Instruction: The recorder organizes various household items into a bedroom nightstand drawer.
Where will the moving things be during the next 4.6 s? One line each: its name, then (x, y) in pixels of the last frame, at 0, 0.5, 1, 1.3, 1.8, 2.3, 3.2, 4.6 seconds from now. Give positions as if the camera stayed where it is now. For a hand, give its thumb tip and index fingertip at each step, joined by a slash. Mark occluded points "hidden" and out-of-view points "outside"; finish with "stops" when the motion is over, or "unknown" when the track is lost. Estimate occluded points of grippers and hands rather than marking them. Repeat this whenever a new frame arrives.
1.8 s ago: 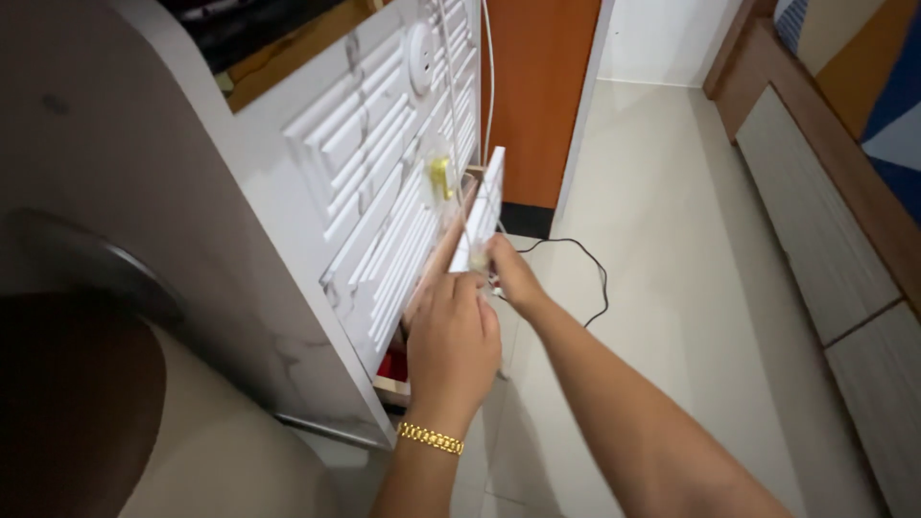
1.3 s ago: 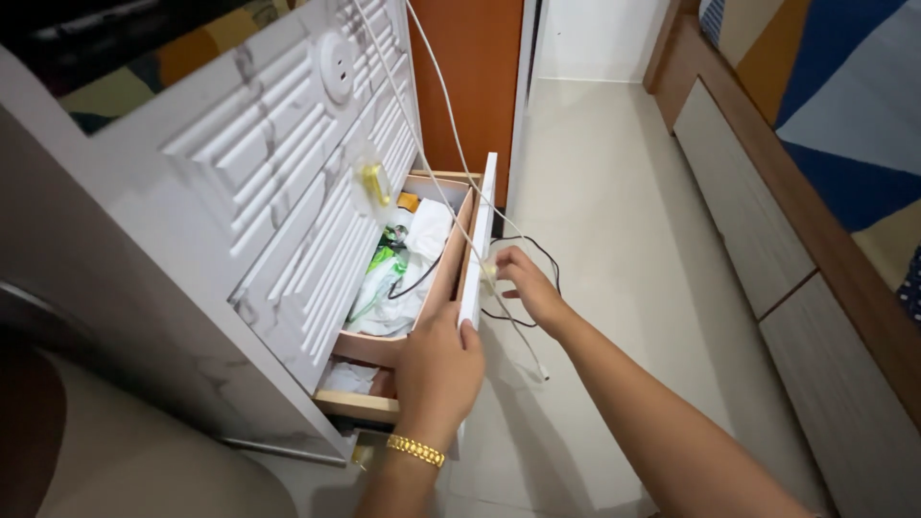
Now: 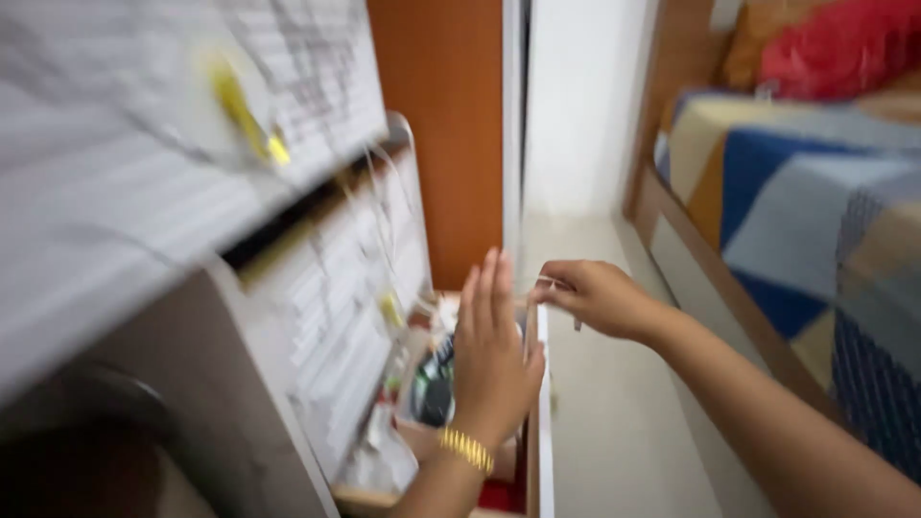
white charging cables: (535, 282) outside outside outside outside outside hidden hidden
pink cardboard box of odds and ends: (446, 386) (446, 386) (446, 386) (446, 386) (446, 386) (446, 386) (446, 386) (592, 271)
left hand: (540, 338)/(502, 261) outside outside outside outside outside (361, 34)/outside (368, 360)/(388, 366)
right hand: (543, 282)/(549, 294) outside outside outside outside outside (382, 81)/(365, 26) (653, 354)/(626, 341)

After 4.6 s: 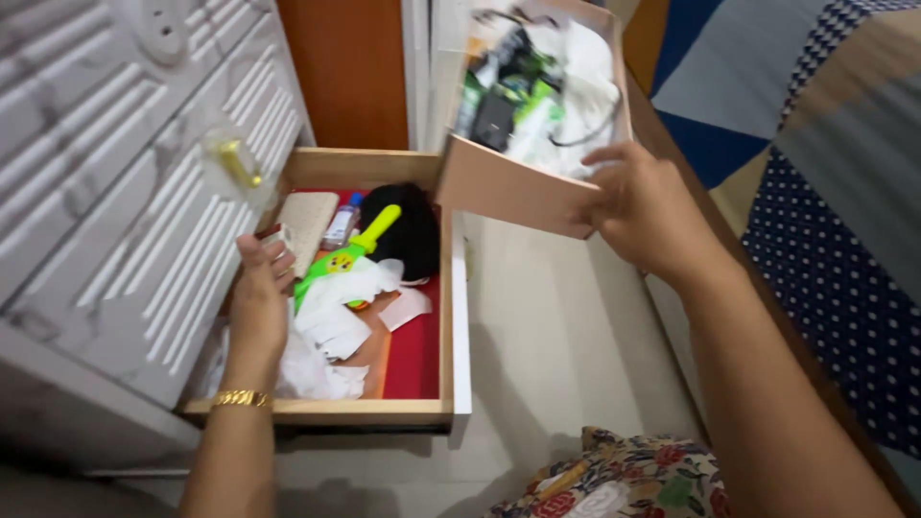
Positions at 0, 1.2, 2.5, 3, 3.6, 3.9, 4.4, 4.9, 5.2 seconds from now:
pink cardboard box of odds and ends: (535, 115) (610, 257) stops
black cloth: (401, 230) (401, 230) (605, 254) outside outside hidden hidden hidden hidden
long white carton: (276, 248) (291, 265) (274, 295) stops
crumpled white tissue wad: (328, 319) (328, 319) (328, 319) (328, 319) (328, 319) (328, 319) (324, 341) (559, 241) (555, 279)
white tissue: (367, 281) (367, 281) (367, 281) (367, 281) (367, 281) (367, 281) (366, 291) (365, 301) (384, 290)
left hand: (245, 245)/(283, 247) (318, 298)/(307, 275) (355, 280)/(354, 263) (649, 166)/(627, 124) (469, 182)/(441, 153) (317, 284)/(304, 263) (269, 284)/(292, 271) (372, 340)/(354, 300) (342, 310)/(335, 303)
right hand: (597, 220)/(568, 206) (539, 224)/(524, 206) (647, 245)/(645, 238) outside (812, 36)/outside (403, 257)/(393, 215) (349, 320)/(336, 307) (582, 218)/(569, 215) (579, 241)/(569, 253)

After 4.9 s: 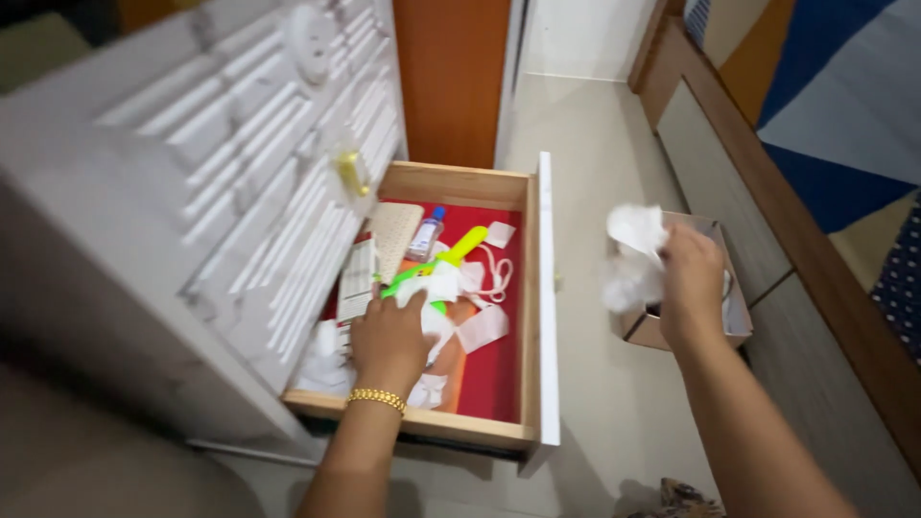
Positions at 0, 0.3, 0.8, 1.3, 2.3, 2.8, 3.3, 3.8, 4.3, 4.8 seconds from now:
green and yellow hand clapper toy: (435, 268) (435, 268) (435, 268) (435, 268) (435, 268) (435, 268) (435, 268) (428, 288) (507, 182) (704, 260)
long white carton: (357, 281) (357, 281) (357, 281) (357, 281) (366, 288) (632, 188) (662, 249) (693, 311) stops
crumpled white tissue wad: (635, 256) (624, 296) (460, 254) (386, 284) (413, 315) (424, 327) (415, 325) (399, 335) (388, 351) (388, 353)
white tissue: (429, 295) (450, 286) (446, 229) hidden hidden hidden hidden hidden hidden hidden
left hand: (433, 334)/(419, 292) (409, 300)/(403, 293) (435, 246)/(469, 238) (362, 257)/(385, 266) (456, 297)/(463, 300) (418, 291)/(436, 293) (417, 286)/(427, 285) (377, 286)/(392, 286) (397, 289)/(410, 293) (395, 285)/(412, 298)
right hand: (662, 236)/(647, 231) (655, 259)/(641, 270) (479, 295)/(472, 267) (488, 335)/(476, 317) (362, 320)/(404, 279) (658, 204)/(652, 202) (651, 212)/(670, 187) (467, 278)/(443, 254) (590, 174)/(576, 153) (722, 310)/(725, 280)

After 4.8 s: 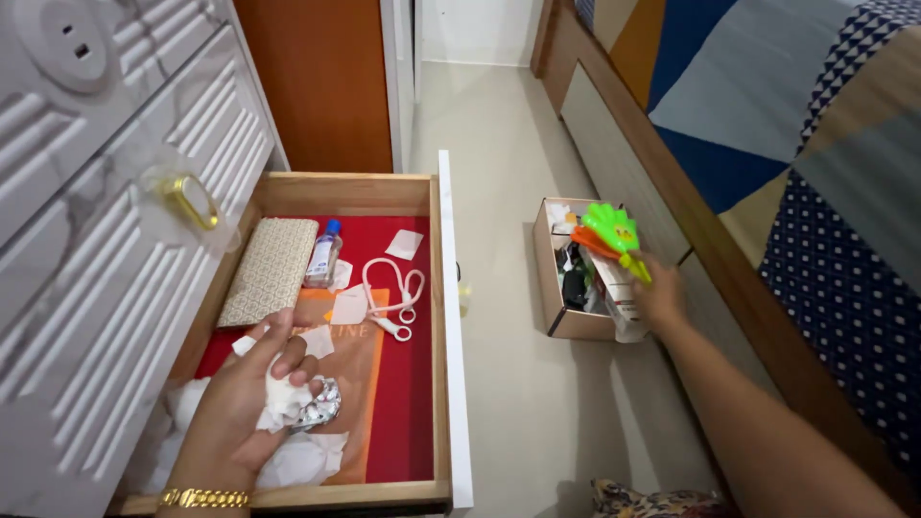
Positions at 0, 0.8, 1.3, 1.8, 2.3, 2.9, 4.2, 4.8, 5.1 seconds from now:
green and yellow hand clapper toy: (612, 237) (624, 260) stops
beige woven wallet: (269, 270) (266, 273) (273, 261) (565, 145) (575, 253) stops
small bottle with blue cap: (324, 255) (324, 255) (304, 238) hidden hidden (605, 251) stops
orange zip pouch: (331, 374) (331, 374) (331, 374) (331, 374) (331, 374) (331, 374) (537, 64) (501, 325) (485, 359)
pink strap with rings: (393, 295) (393, 295) (393, 295) (393, 295) (393, 295) (393, 295) (393, 295) (378, 346) (357, 342)
crumpled white tissue wad: (283, 400) (248, 363) (243, 370) (256, 379) (270, 378) hidden (210, 382) (233, 382) (233, 382)
left hand: (283, 319)/(308, 329) (272, 326)/(284, 334) (265, 323)/(276, 333) (260, 313)/(274, 326) (277, 320)/(286, 325) (267, 342)/(271, 346) (307, 329)/(303, 325) (411, 405)/(405, 347) (358, 366)/(361, 356)
right hand: (633, 283)/(633, 254) (264, 276)/(323, 245) (274, 267)/(312, 260) (565, 160)/(594, 143) (574, 259)/(604, 235) (324, 306)/(322, 284) (642, 78)/(663, 64) (540, 312)/(546, 303) (523, 310)/(533, 301)

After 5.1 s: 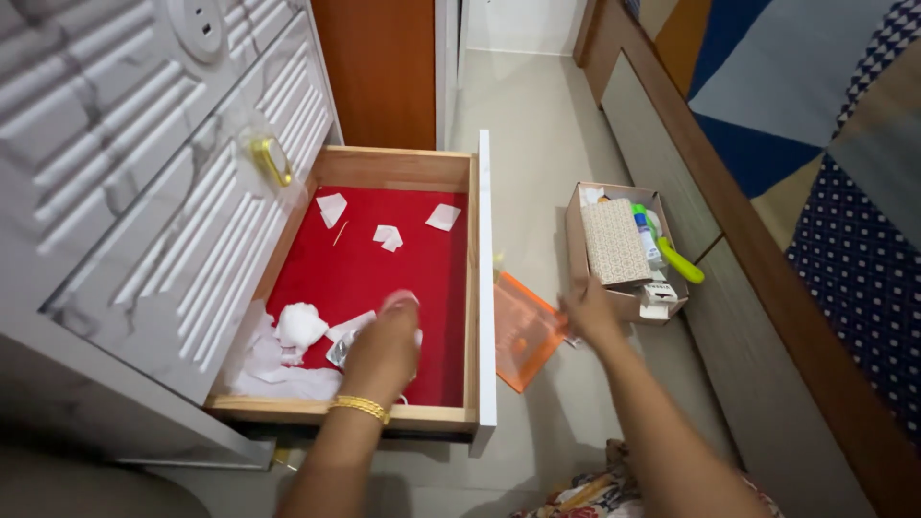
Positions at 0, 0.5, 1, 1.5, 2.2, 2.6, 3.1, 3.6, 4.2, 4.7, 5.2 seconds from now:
pink strap with rings: (404, 309) (533, 331) (615, 345) (533, 372) (533, 372) (533, 372) (533, 372) hidden hidden hidden hidden
crumpled white tissue wad: (299, 325) (299, 325) (299, 325) (335, 330) (365, 335) (405, 217) (599, 277) (538, 327) (538, 327) hidden hidden
pile of white tissue sheets: (273, 368) (273, 368) (273, 368) (352, 391) (420, 368) (442, 341) (590, 351) (593, 338) stops
silver blister packs: (343, 350) (343, 350) (343, 350) (343, 350) (389, 287) (422, 243) (523, 290) (586, 320) stops
long white tissue piece: hidden hidden hidden hidden hidden (302, 352) (302, 352) (302, 352) (323, 311) (339, 279) (332, 280)
rectangular white paper scrap: (406, 381) (406, 381) (406, 381) (406, 381) (406, 381) (406, 381) (406, 381) (406, 381) (406, 381) (402, 276) (401, 203)
left hand: (402, 334)/(405, 326) (775, 266)/(799, 246) (421, 241)/(408, 277) (321, 314)/(318, 287) (368, 323)/(368, 314) (395, 243)/(401, 189) (591, 283)/(593, 263) (572, 217)/(554, 192) (328, 348)/(335, 322) (343, 280)/(343, 272) (317, 291)/(315, 270)
right hand: (561, 296)/(572, 288) (632, 238)/(627, 206) (605, 351)/(609, 350) (393, 393)/(372, 309) (382, 385)/(373, 329) (411, 271)/(399, 221) (578, 293)/(587, 275) (588, 288)/(581, 260) (392, 377)/(346, 347) (407, 251)/(393, 248) (448, 213)/(452, 207)

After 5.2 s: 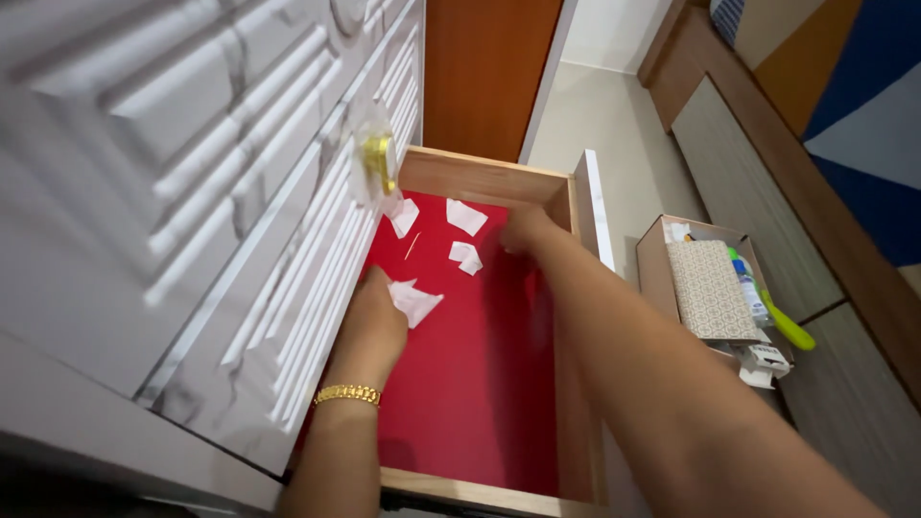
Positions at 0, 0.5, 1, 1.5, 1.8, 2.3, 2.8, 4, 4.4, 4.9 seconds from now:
folded white paper scrap: (465, 258) (465, 258) (465, 258) (465, 258) (455, 254) (401, 240) (428, 232) (439, 259) (446, 274) (442, 279)
pointed white paper scrap: (403, 216) (403, 216) (403, 216) (403, 216) (403, 216) (402, 220) (433, 212) hidden hidden hidden
long white tissue piece: (414, 301) (418, 316) (423, 321) stops
wooden toothpick: (412, 246) (412, 246) (412, 246) (412, 246) (412, 246) (412, 246) (412, 246) (412, 246) (417, 262) (412, 266)
left hand: (386, 305)/(385, 283) (389, 313)/(386, 300) (393, 317)/(392, 311) (392, 322)/(391, 318) stops
right hand: (508, 231)/(512, 224) (466, 261)/(467, 257) (461, 227)/(454, 208) (459, 241)/(474, 251) (470, 270)/(468, 258) (404, 256)/(416, 245) (433, 236)/(440, 229) (433, 272)/(440, 254) (435, 276)/(431, 276) (437, 281)/(431, 276)

